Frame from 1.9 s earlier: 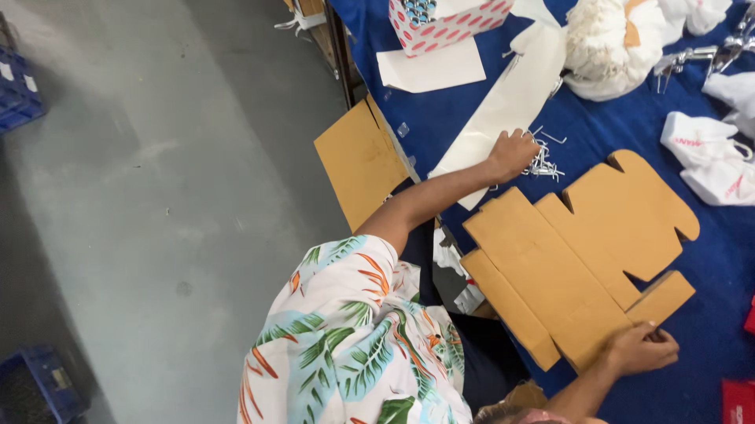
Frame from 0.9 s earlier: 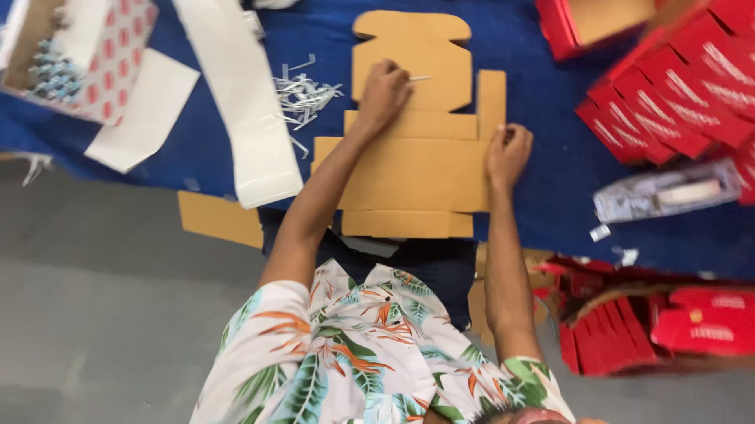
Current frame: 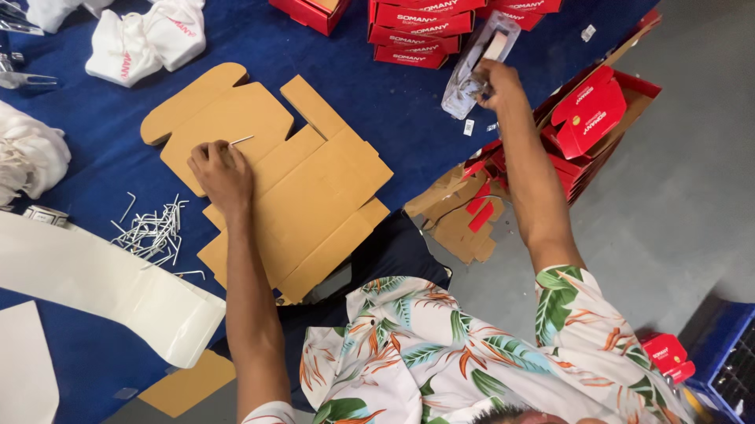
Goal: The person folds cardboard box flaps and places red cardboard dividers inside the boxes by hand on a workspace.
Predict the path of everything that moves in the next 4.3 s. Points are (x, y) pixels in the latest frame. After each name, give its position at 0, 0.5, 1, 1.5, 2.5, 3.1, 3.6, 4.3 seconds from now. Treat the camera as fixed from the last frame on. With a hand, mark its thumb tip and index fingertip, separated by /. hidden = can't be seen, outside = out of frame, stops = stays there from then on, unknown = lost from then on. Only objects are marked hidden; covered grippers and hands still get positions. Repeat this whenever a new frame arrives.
small metal hex key: (241, 140) (241, 136) (244, 129) (242, 130) (234, 112) (230, 119) stops
piece of clear tape: hidden hidden (458, 97) (369, 100) (244, 115) (246, 121) (236, 125) (235, 121)
left hand: (232, 147)/(227, 147) (233, 144)/(226, 143) (235, 141)/(230, 139) (252, 122)/(231, 113) (227, 107)/(226, 110) (224, 100)/(146, 85) (204, 96)/(146, 83) (167, 204)/(150, 202)
right hand: (485, 60)/(479, 64) (502, 59)/(488, 71) (467, 81)/(461, 89) (379, 105)/(365, 115) (230, 118)/(246, 119) (258, 137)/(253, 93) (240, 144)/(236, 92) (252, 134)/(250, 123)

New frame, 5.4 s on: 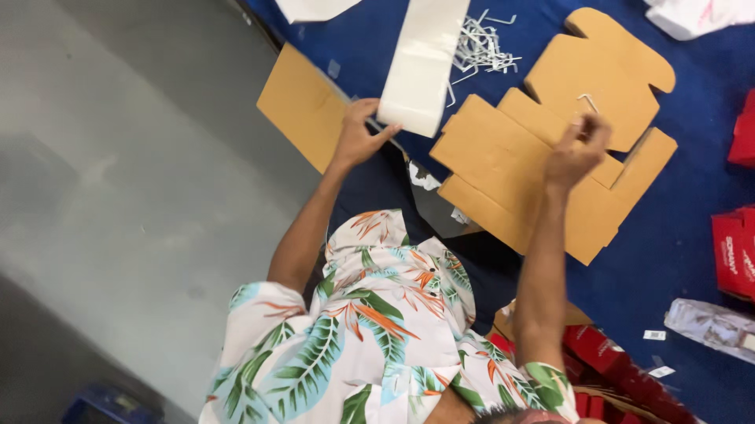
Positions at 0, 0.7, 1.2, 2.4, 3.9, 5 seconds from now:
long white label backing strip: (427, 47) (426, 9) (426, 7) (425, 22) stops
small white printed sticker: hidden (434, 65) (429, 62) (594, 58) (599, 74) (615, 63)
left hand: (398, 123)/(383, 103) (403, 39)/(415, 45) (403, 34)/(416, 43) (537, 111)/(539, 73) (524, 125)/(524, 102) (529, 118)/(532, 95)
right hand: (581, 120)/(584, 115) (435, 75)/(440, 50) (432, 68)/(440, 46) (598, 55)/(607, 54) (505, 238)/(550, 206) (523, 220)/(529, 207)

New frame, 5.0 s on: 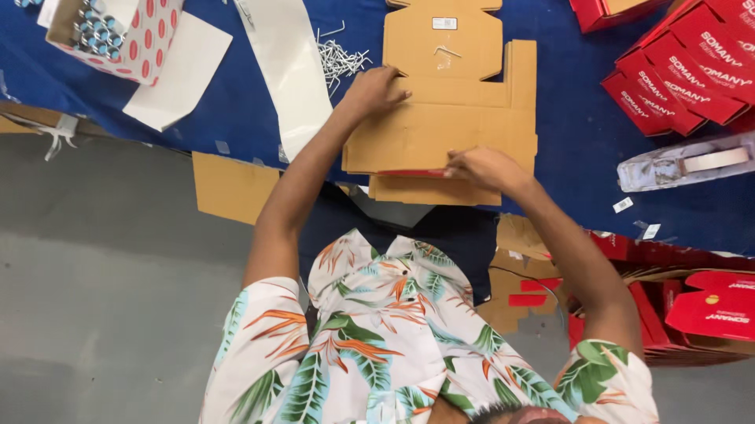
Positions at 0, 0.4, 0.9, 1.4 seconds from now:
small white printed sticker: (445, 24) (436, 26) (450, 73) (447, 52)
left hand: (410, 99)/(403, 79) (395, 78)/(396, 65) (394, 161)/(393, 78) (398, 154)/(401, 74)
right hand: (450, 183)/(450, 170) (460, 171)/(451, 161) (484, 160)/(475, 153) (508, 70)/(498, 67)

